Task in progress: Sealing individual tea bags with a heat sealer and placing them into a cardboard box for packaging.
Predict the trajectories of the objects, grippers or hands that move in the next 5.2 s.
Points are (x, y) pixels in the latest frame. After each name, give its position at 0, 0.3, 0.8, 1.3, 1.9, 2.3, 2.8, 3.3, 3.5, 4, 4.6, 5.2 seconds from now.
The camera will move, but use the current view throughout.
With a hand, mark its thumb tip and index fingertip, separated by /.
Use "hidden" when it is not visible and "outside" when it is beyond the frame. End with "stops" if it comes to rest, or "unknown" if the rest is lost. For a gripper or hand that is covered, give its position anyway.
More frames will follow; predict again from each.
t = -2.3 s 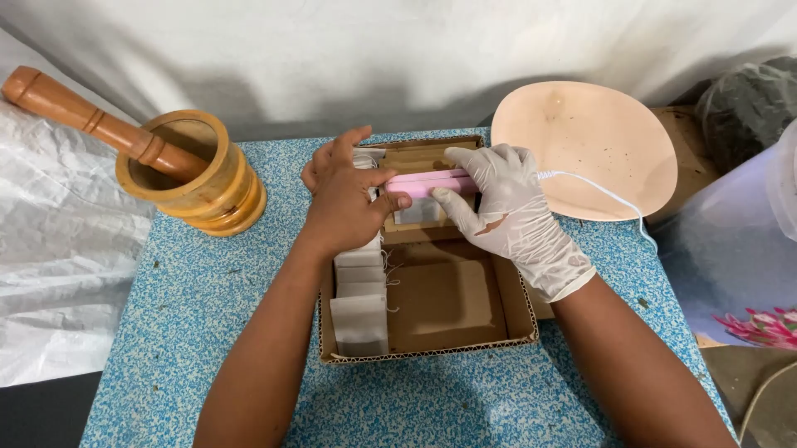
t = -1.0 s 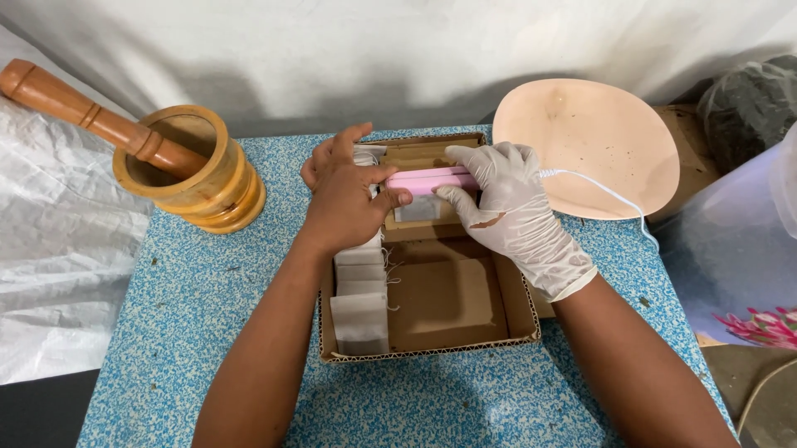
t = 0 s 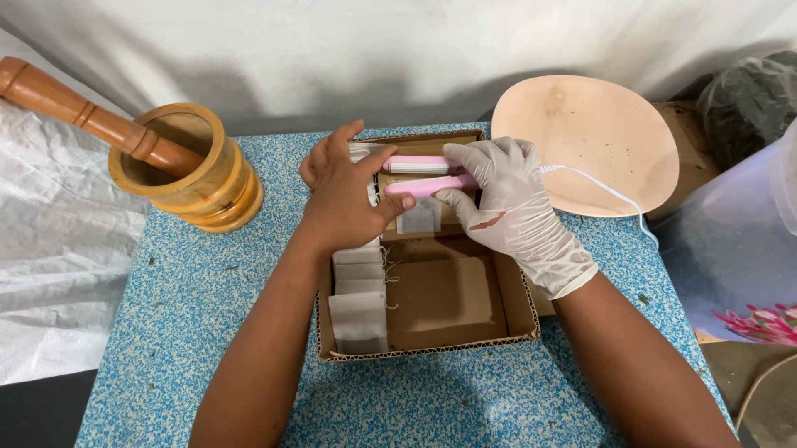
pink heat sealer: (448, 175) (448, 174) (524, 177) (687, 254) (681, 258) (684, 261) (707, 277) (699, 276) (695, 282) (693, 282) (690, 282) (674, 317)
brown paper envelope: (543, 304) (543, 304) (543, 304) (543, 304) (543, 304) (543, 304) (543, 304) (543, 304) (543, 304) (543, 304) (544, 280) (558, 274)
left hand: (415, 201)/(394, 154) (417, 194)/(393, 138) (452, 198)/(459, 123) (588, 232)/(627, 204) (602, 234)/(631, 212) (604, 235)/(634, 213) (619, 250)/(648, 226) (613, 256)/(642, 232) (613, 262)/(639, 232) (609, 263)/(636, 235) (554, 258)/(572, 246) (576, 253)/(572, 247)
right hand: (439, 195)/(445, 153) (437, 195)/(443, 150) (492, 210)/(510, 152) (621, 266)/(668, 228) (614, 265)/(663, 238) (618, 267)/(660, 242) (641, 284)/(685, 259) (644, 289)/(680, 262) (633, 294)/(673, 261) (638, 292)/(677, 266) (621, 286)/(654, 257) (619, 279)/(650, 255)

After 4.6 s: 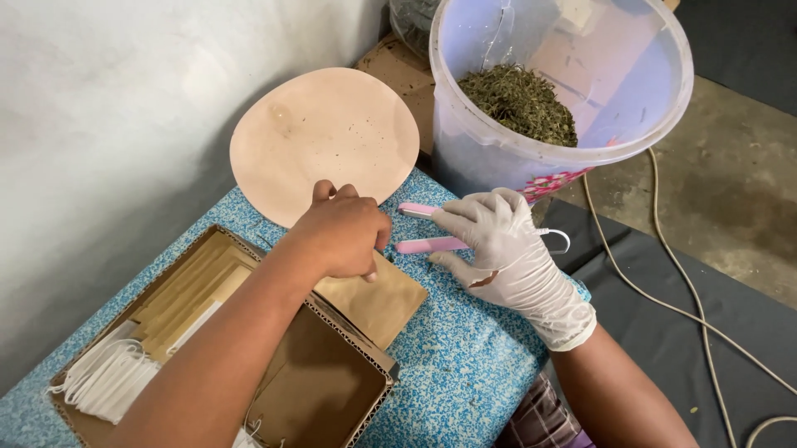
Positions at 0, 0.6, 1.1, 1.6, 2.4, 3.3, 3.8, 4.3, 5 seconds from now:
pink heat sealer: (452, 239) (450, 283) stops
brown paper envelope: (377, 297) (383, 284) (393, 235) (161, 317) (80, 358) (149, 404) (132, 400) (137, 402) (147, 397)
left hand: (369, 275)/(376, 251) (381, 256)/(374, 253) (360, 211)/(361, 220) (135, 332)/(127, 342) (104, 394)/(47, 399) (227, 407)/(125, 340) (218, 379)/(79, 374) (212, 372)/(149, 357) (198, 388)/(127, 378)
right hand: (429, 258)/(430, 218) (422, 256)/(425, 220) (456, 216)/(430, 192) (204, 271)/(178, 241) (165, 356)/(99, 291) (190, 350)/(89, 282) (170, 346)/(97, 281) (160, 355)/(98, 306) (152, 353)/(118, 271)

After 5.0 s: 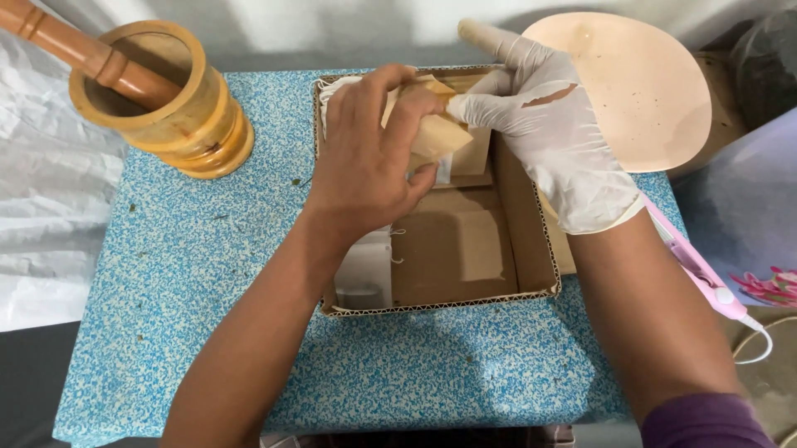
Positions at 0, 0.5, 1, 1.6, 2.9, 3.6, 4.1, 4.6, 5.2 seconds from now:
brown paper envelope: (427, 127) (417, 118) (412, 116) (406, 108) (412, 115) (416, 124) (411, 128) stops
left hand: (430, 161)/(430, 101) (429, 159)/(425, 89) (422, 154)/(410, 69) (430, 159)/(383, 63) (431, 166)/(397, 71) (444, 182)/(409, 82) (442, 178)/(406, 83) (450, 181)/(396, 84) (450, 186)/(399, 94)
right hand: (450, 102)/(468, 27) (451, 106)/outside (437, 122)/(441, 8) (434, 111)/(448, 12) (454, 103)/(454, 14) (471, 133)/(458, 1) (447, 114)/(443, 20) (454, 114)/(429, 60) (461, 120)/(426, 73)

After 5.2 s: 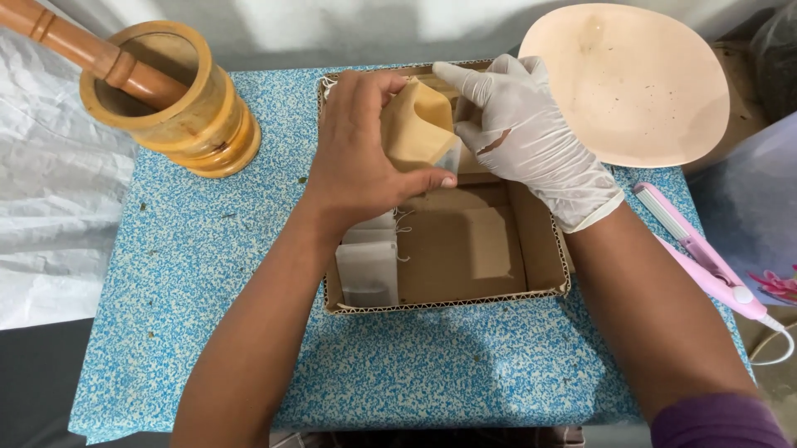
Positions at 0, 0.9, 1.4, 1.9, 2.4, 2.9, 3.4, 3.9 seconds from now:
white tea bag: (451, 152) (459, 51) (465, 68) (457, 68) (448, 48) (451, 52) (445, 49) (445, 36)
left hand: (459, 183)/(406, 91) (457, 176)/(395, 84) (459, 183)/(399, 85) (457, 180)/(389, 83) (460, 175)/(387, 76) (458, 173)/(387, 74) (454, 173)/(387, 78) (439, 168)/(383, 76)
right hand: (470, 116)/(433, 69) (505, 35)/(486, 34) (512, 56)/(503, 22) (467, 78)/(473, 26) (451, 106)/(451, 21) (432, 133)/(439, 34) (427, 134)/(422, 55) (426, 134)/(418, 55)

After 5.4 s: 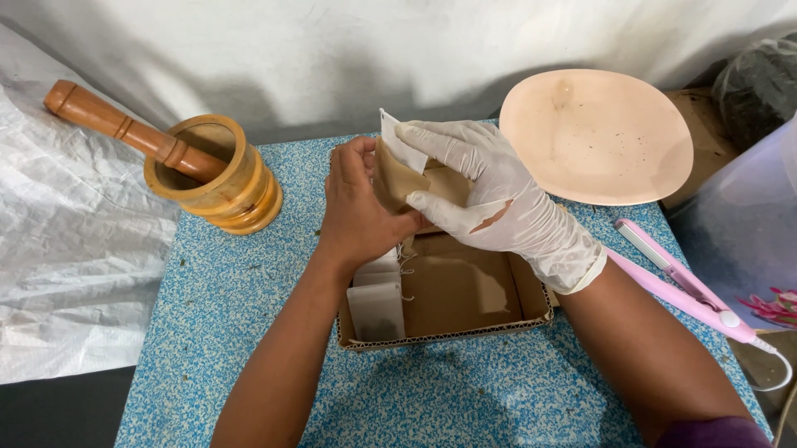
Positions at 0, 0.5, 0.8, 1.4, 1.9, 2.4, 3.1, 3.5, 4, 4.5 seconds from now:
white tea bag: (402, 143) (399, 142) (403, 143) (412, 153) (434, 150) hidden hidden hidden hidden hidden
left hand: (437, 218)/(378, 150) (429, 216)/(377, 150) (438, 218)/(379, 153) (437, 217)/(383, 147) (435, 219)/(392, 141) (428, 213)/(390, 141) (434, 204)/(380, 136) (437, 209)/(384, 142) (434, 215)/(386, 143) (442, 221)/(389, 147)
right hand: (410, 192)/(402, 134) (416, 191)/(402, 135) (415, 192)/(405, 132) (411, 186)/(408, 137) (421, 170)/(431, 100) (425, 183)/(431, 91) (423, 171)/(436, 85) (428, 165)/(436, 86) (424, 185)/(415, 109) (433, 155)/(438, 99)

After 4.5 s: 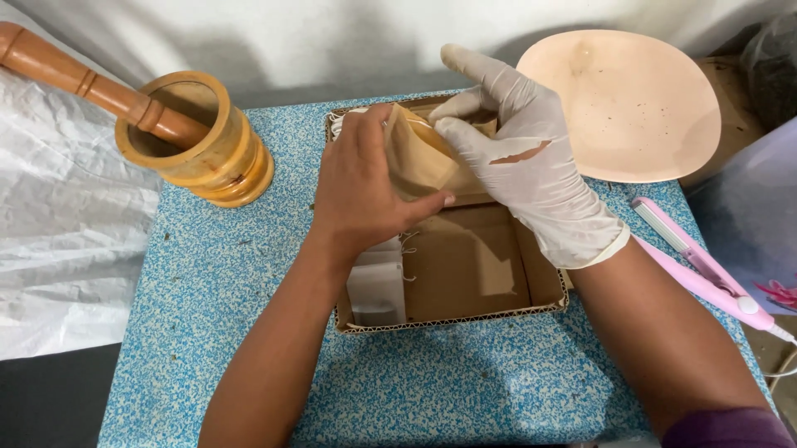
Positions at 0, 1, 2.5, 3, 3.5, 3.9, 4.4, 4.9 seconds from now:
pink heat sealer: (701, 269) (701, 269) (701, 269) (701, 269) (701, 269) (701, 269) (701, 275) (739, 287)
brown paper envelope: (421, 157) (420, 161) (428, 180) (437, 180) (504, 189) stops
left hand: (450, 197)/(393, 112) (447, 185)/(397, 111) (415, 166)/(391, 121) (424, 171)/(428, 130) (558, 163)/(595, 96) (643, 240)/(676, 198) (647, 271)/(667, 262) (662, 269)/(676, 254)
right hand: (445, 121)/(452, 55) (453, 135)/(435, 84) (457, 139)/(441, 104) (473, 171)/(447, 137) (614, 187)/(610, 117) (714, 269)/(729, 212) (676, 302)/(721, 254) (690, 309)/(744, 243)

